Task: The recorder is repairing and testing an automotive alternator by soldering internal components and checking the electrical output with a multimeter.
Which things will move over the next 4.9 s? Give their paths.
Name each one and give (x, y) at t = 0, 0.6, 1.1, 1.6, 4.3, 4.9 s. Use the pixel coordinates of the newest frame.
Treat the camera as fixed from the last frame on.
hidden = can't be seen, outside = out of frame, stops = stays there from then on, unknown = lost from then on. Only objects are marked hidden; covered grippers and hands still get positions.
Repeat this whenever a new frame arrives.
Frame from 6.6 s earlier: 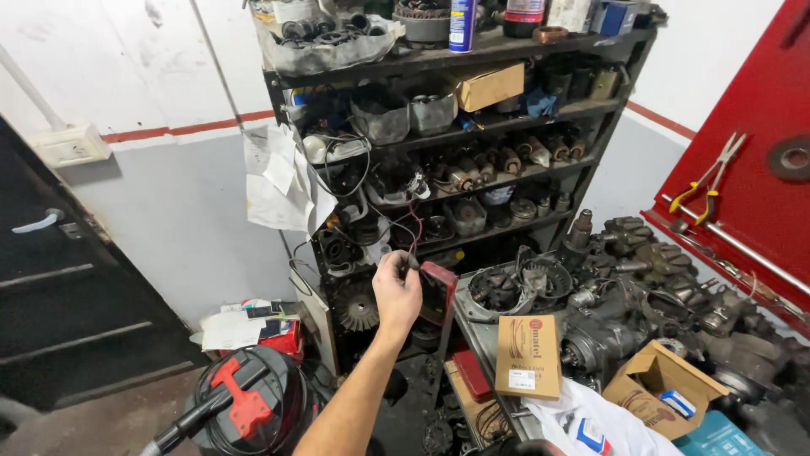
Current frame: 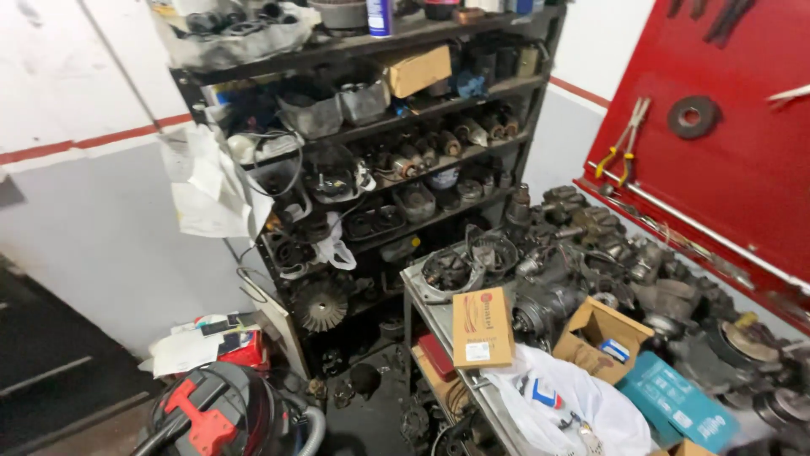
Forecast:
red digital multimeter: hidden hidden (607, 444) outside hidden outside

